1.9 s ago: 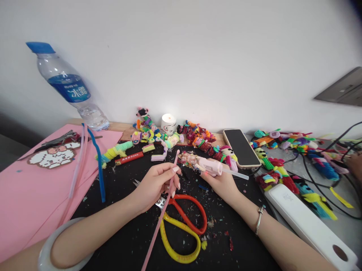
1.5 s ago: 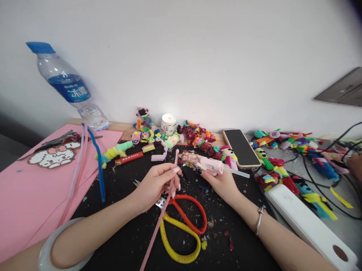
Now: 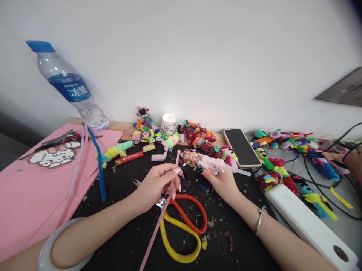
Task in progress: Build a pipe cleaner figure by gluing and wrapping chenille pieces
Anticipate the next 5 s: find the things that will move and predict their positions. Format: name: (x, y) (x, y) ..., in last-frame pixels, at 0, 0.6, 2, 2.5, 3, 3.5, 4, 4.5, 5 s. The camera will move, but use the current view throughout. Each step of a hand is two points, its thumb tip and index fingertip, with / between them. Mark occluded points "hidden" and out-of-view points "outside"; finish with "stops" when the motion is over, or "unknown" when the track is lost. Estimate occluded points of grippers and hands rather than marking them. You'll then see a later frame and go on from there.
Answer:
pink pipe cleaner: (162, 214) (160, 213) (144, 221) (144, 220) (144, 220) (148, 217) (150, 213) stops
pink hot glue gun: (207, 163) (202, 155) (195, 164) stops
left hand: (182, 169)/(182, 175) (182, 171)/(182, 178) (191, 197)/(189, 209) (191, 197)/(189, 207) (192, 196)/(189, 207) (190, 191)/(188, 203) (188, 185)/(186, 195) stops
right hand: (203, 169)/(201, 168) (207, 165)/(202, 153) (202, 180)/(199, 187) (202, 180)/(200, 187) (201, 181)/(198, 186) (217, 167)/(203, 172) (204, 167)/(208, 176) stops

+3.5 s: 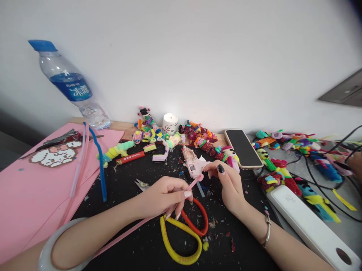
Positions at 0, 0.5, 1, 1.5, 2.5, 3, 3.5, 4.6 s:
pink pipe cleaner: (149, 218) (151, 214) (151, 214) (152, 214) (150, 213) (151, 212) (154, 211) (150, 218)
left hand: (192, 192)/(190, 203) (190, 186)/(187, 196) (190, 186)/(187, 196) (192, 186)/(188, 196) (192, 186)/(189, 197) (192, 186)/(188, 197) (193, 186)/(189, 196) (194, 192)/(193, 203)
right hand: (219, 168)/(205, 173) (206, 168)/(209, 176) (208, 167)/(208, 176) (208, 166)/(209, 175) (211, 167)/(211, 175) (213, 168)/(211, 179) (208, 171)/(208, 173) (205, 175)/(199, 180)

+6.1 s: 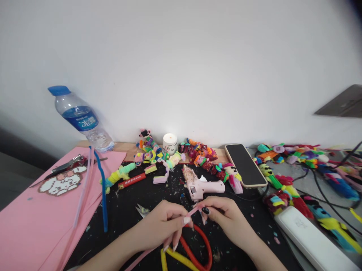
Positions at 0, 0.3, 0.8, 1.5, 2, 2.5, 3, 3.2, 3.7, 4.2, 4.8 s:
pink pipe cleaner: (150, 250) (150, 251) (150, 252) (148, 256) (148, 257) (147, 258) (160, 251) (160, 252) (161, 252) (155, 236) (154, 240)
left hand: (190, 219)/(190, 231) (191, 220)/(190, 232) (191, 220)/(192, 233) (192, 221)/(190, 234) (192, 221)/(188, 235) (192, 221)/(189, 236) (194, 233)/(194, 250) (194, 235)/(194, 252) (195, 235)/(194, 253) (184, 216)/(181, 232) (186, 222)/(184, 241)
right hand: (202, 207)/(195, 209) (203, 205)/(196, 206) (206, 208)/(195, 206) (205, 209)/(195, 206) (206, 212)/(195, 205) (207, 211)/(196, 205) (204, 213)/(201, 228) (203, 216)/(204, 234) (203, 217)/(204, 236) (207, 210)/(202, 207) (200, 213)/(199, 212)

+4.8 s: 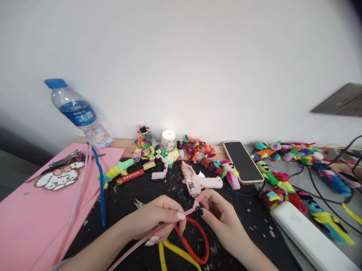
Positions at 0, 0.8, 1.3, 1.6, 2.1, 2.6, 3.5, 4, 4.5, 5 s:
left hand: (184, 215)/(182, 233) (184, 216)/(184, 233) (184, 214)/(183, 231) (184, 216)/(183, 231) (185, 210)/(184, 224) (185, 205)/(184, 218) (186, 208)/(183, 223) stops
right hand: (198, 207)/(197, 206) (201, 209)/(196, 210) (200, 211)/(194, 213) (199, 214)/(192, 216) (201, 207)/(195, 209) (204, 206)/(196, 199) (209, 194)/(205, 194) (207, 197)/(214, 203) (210, 194)/(217, 200) (208, 196)/(213, 195)

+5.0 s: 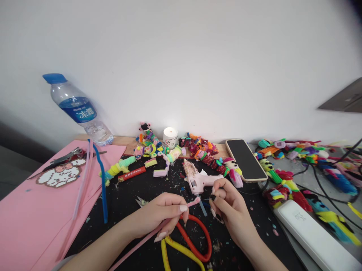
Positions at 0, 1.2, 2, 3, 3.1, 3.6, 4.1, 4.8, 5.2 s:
pink pipe cleaner: (155, 231) (153, 241) (162, 243) (158, 238) (158, 238) (158, 237) (159, 231) (171, 226) (173, 226)
pink hot glue gun: (198, 179) (198, 179) (198, 179) (198, 179) (198, 179) (198, 179) (198, 179) (203, 187) (217, 195)
left hand: (188, 206)/(184, 222) (194, 218)/(190, 237) (194, 220)/(191, 239) (191, 211)/(188, 231) (191, 211)/(188, 230) (190, 211)/(187, 231) (188, 202)/(187, 216) (185, 195)/(180, 204) (183, 193)/(184, 202)
right hand: (212, 194)/(216, 193) (200, 207)/(201, 224) (198, 205)/(204, 221) (219, 186)/(223, 207) (217, 186)/(220, 203) (210, 193)/(207, 199) (217, 189)/(219, 205) (213, 193)/(209, 176) (205, 199)/(206, 194)

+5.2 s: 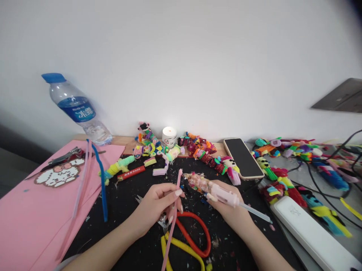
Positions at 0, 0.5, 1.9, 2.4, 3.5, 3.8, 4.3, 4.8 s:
right hand: (204, 196)/(204, 191) (202, 197)/(204, 195) (203, 199)/(205, 197) (203, 196)/(206, 197) (203, 197)/(207, 199) stops

